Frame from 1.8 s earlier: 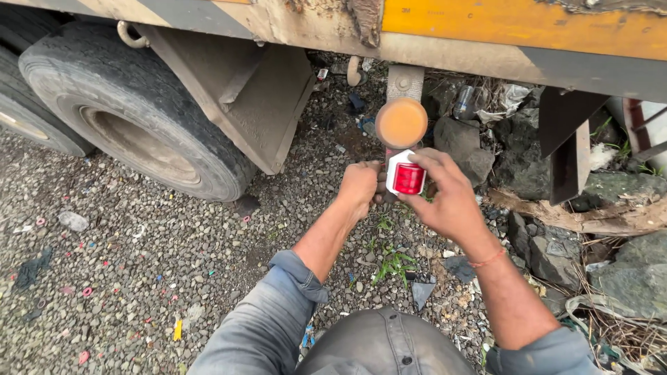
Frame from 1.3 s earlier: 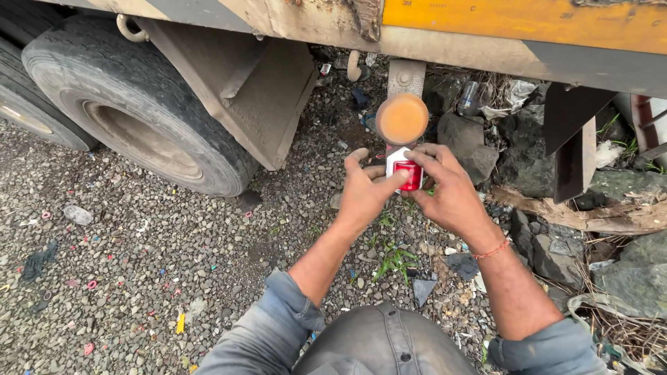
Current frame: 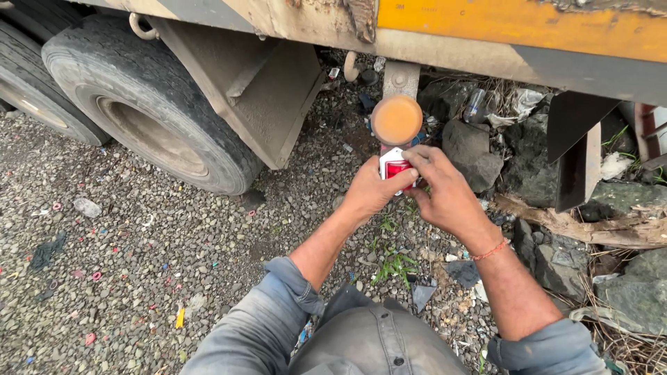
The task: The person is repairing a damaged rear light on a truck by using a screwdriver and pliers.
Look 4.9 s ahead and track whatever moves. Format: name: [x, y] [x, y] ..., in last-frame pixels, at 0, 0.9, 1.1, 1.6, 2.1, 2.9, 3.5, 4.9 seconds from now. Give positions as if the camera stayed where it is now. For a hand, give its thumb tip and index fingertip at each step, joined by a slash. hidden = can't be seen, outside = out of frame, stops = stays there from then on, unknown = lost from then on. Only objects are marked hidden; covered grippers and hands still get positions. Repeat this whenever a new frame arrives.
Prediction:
red and white marker light: [397, 169] [381, 178] [383, 182] [383, 186] [381, 181] [404, 163] stops
small metal screw: hidden hidden hidden hidden hidden hidden [431, 253] [410, 150]
left hand: [412, 173]/[411, 163] [400, 185]/[385, 176] [402, 189]/[386, 181] [399, 191]/[377, 166] [398, 184]/[380, 168] [418, 170]/[394, 150] [419, 173]/[403, 155] [421, 173]/[398, 154]

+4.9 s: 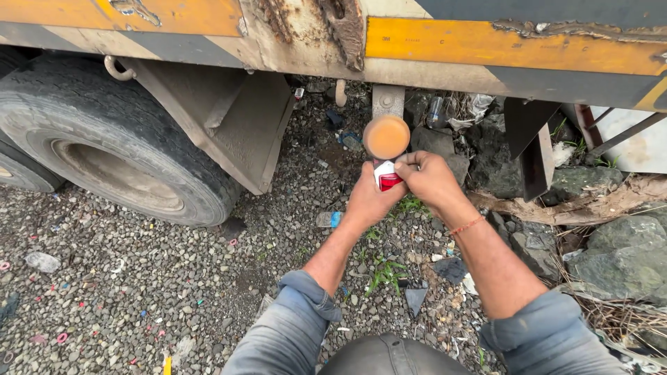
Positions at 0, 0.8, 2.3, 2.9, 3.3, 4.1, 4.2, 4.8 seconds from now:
right hand: [396, 166]/[397, 167] [392, 169]/[403, 170] [398, 172]/[416, 163] [397, 170]/[418, 156] [395, 172]/[407, 167] [395, 173]/[408, 166] [395, 171]/[405, 164] [438, 263]/[430, 255]

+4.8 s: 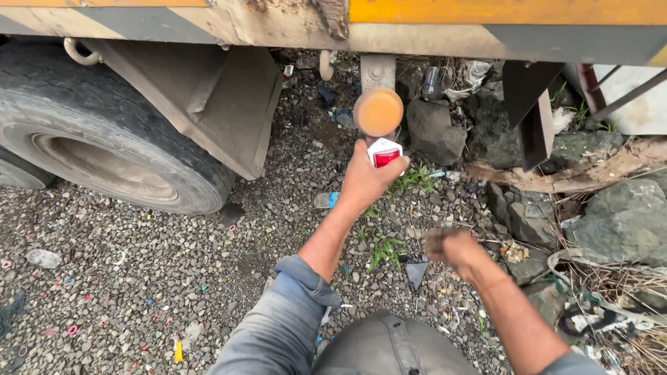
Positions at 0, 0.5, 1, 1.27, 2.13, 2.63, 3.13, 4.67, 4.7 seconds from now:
small metal screw: hidden [404, 189] [391, 182] [391, 179] hidden hidden hidden hidden hidden
right hand: [435, 240]/[427, 233] [411, 191]/[402, 184] [395, 183]/[392, 181] [392, 181]/[391, 180] [389, 182]/[389, 168] [389, 187]/[388, 170] [388, 183]/[390, 176] outside outside

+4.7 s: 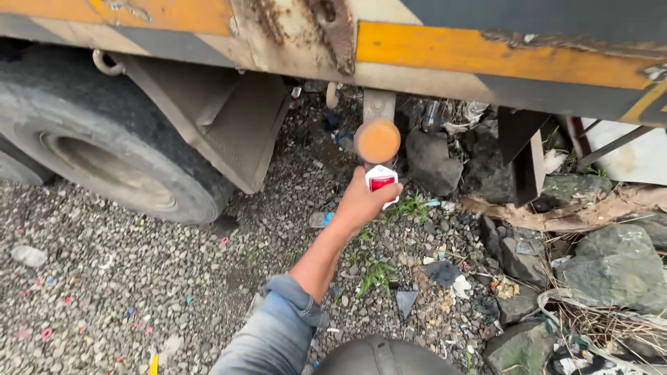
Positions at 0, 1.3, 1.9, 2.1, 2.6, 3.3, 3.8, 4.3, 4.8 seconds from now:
green screwdriver handle: hidden [587, 341] [417, 305] [405, 319] [397, 230] [399, 210] stops
yellow-sleeved screwdriver shaft: hidden [456, 253] [499, 246] [507, 245] [534, 241] [518, 202] [534, 189] [553, 189] [488, 181]
right hand: [513, 3]/[524, 1] [550, 329]/[574, 322] [439, 319]/[438, 309] [411, 333]/[407, 319] [426, 247]/[419, 238] [402, 225]/[425, 212] [424, 214]/[444, 207] [460, 217]/[412, 199] [481, 182]/[469, 166]

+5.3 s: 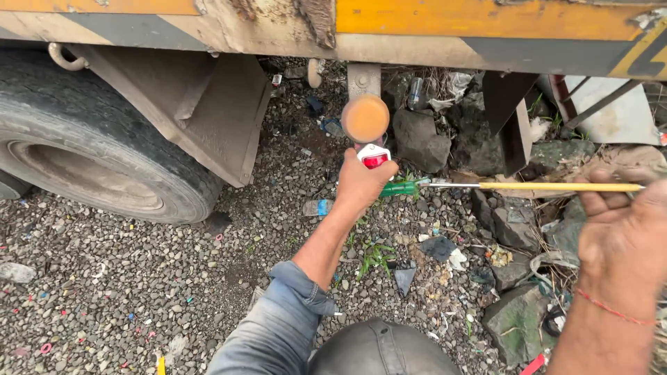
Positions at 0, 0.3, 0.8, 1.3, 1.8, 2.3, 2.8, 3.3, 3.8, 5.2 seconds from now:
green screwdriver handle: [396, 189] [396, 189] [392, 188] [393, 188] [395, 186] [488, 237] [524, 293] [662, 242] outside [541, 238]
yellow-sleeved screwdriver shaft: [552, 186] [541, 186] [530, 175] [522, 174] [515, 168] [598, 124] [518, 169] [490, 121] [495, 141] [421, 174]
left hand: [393, 165]/[368, 155] [393, 165]/[368, 154] [393, 164]/[368, 154] [394, 164]/[369, 153] [397, 164]/[371, 152] [399, 160]/[376, 146] [394, 157]/[370, 143] [395, 156]/[372, 139] [391, 156]/[370, 135] [391, 155]/[367, 145]
right hand: [660, 195]/[624, 193] [630, 186]/[633, 185] [606, 161]/[595, 167] [591, 155]/[584, 160] [574, 151]/[565, 153] [519, 198]/[502, 204] [494, 290]/[502, 259] [621, 231]/[645, 215] outside [500, 232]/[575, 232]

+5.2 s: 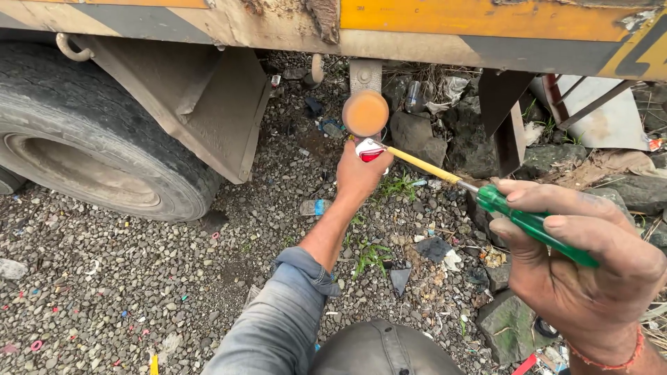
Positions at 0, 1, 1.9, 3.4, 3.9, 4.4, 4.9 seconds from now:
green screwdriver handle: [537, 225] [466, 210] [489, 223] [486, 200] [483, 207] [479, 216] [478, 225]
yellow-sleeved screwdriver shaft: [422, 165] [403, 168] [404, 164] [423, 172] [422, 174] [423, 177] [423, 184]
right hand: [497, 221]/[570, 217] [468, 222]/[490, 216] [460, 217]/[500, 213] [491, 214]/[521, 229] [490, 219]/[513, 224] [485, 227]/[501, 210] [489, 251]/[498, 211]

